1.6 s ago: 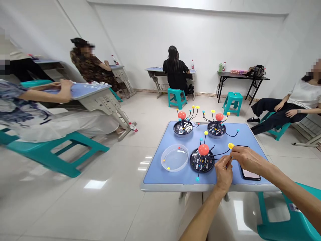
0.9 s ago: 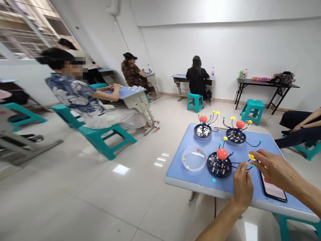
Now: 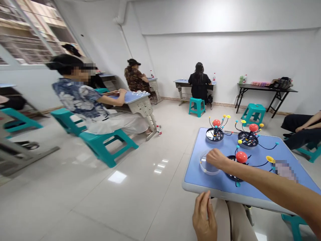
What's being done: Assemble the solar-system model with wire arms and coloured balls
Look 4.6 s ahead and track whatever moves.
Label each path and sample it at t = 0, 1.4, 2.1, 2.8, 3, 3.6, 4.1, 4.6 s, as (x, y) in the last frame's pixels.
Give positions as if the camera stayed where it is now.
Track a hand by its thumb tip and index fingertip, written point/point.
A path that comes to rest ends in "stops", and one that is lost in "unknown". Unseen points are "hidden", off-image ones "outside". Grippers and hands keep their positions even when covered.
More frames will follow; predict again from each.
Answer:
left hand: (207, 203)/(209, 193) (232, 138)/(232, 139) (250, 143)/(247, 146) (248, 144)/(246, 147) (246, 144)/(245, 147) (241, 149)/(246, 148) (243, 151)/(246, 152) (245, 150)/(246, 151)
right hand: (210, 159)/(210, 165) (265, 152)/(264, 156) (260, 154)/(258, 157) (251, 149)/(249, 151) (250, 147)/(249, 149) (251, 145)/(247, 145) (250, 144)/(248, 145) (248, 147)/(246, 147)

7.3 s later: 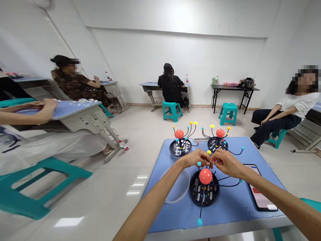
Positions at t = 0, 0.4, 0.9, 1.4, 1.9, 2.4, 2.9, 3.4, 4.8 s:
small yellow ball: (165, 200) (165, 200) (165, 200) (165, 200) (165, 200) (165, 200) (165, 200) (165, 200) (232, 188)
left hand: (211, 167)/(213, 167) (211, 167)/(213, 167) (209, 167)/(212, 167) (210, 167)/(211, 168) (210, 167)/(212, 167) (211, 167)/(212, 167) (207, 169)/(212, 168) (184, 165)/(188, 162) outside

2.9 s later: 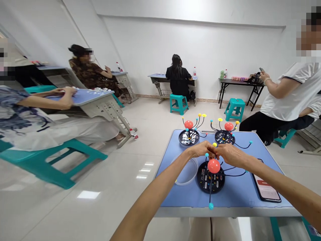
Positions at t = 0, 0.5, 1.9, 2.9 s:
small yellow ball: hidden (174, 185) (242, 177) hidden
left hand: (215, 159)/(219, 158) (194, 152)/(197, 150) outside/(234, 229) (232, 180)/(222, 165)

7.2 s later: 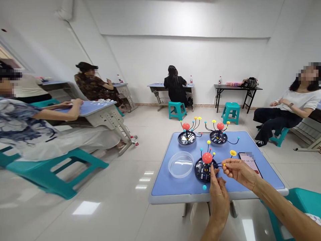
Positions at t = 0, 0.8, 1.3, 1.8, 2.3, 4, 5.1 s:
solar-system model with black base and red sun: (206, 169) (206, 169) (205, 168) (205, 168) (205, 169) (207, 166) (182, 163)
small orange ball: (224, 166) (215, 161) hidden hidden hidden hidden hidden
right hand: (225, 165)/(223, 164) (215, 161)/(213, 162) (216, 160)/(212, 164) (215, 160)/(215, 167) (215, 161)/(217, 168) (220, 174)/(220, 175) (194, 163)/(194, 167)

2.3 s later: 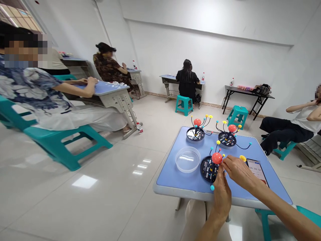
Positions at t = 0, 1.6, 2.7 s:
solar-system model with black base and red sun: (212, 168) (214, 165) (189, 158)
right hand: (225, 162)/(225, 169) (228, 177)/(227, 178) (202, 161)/(201, 164)

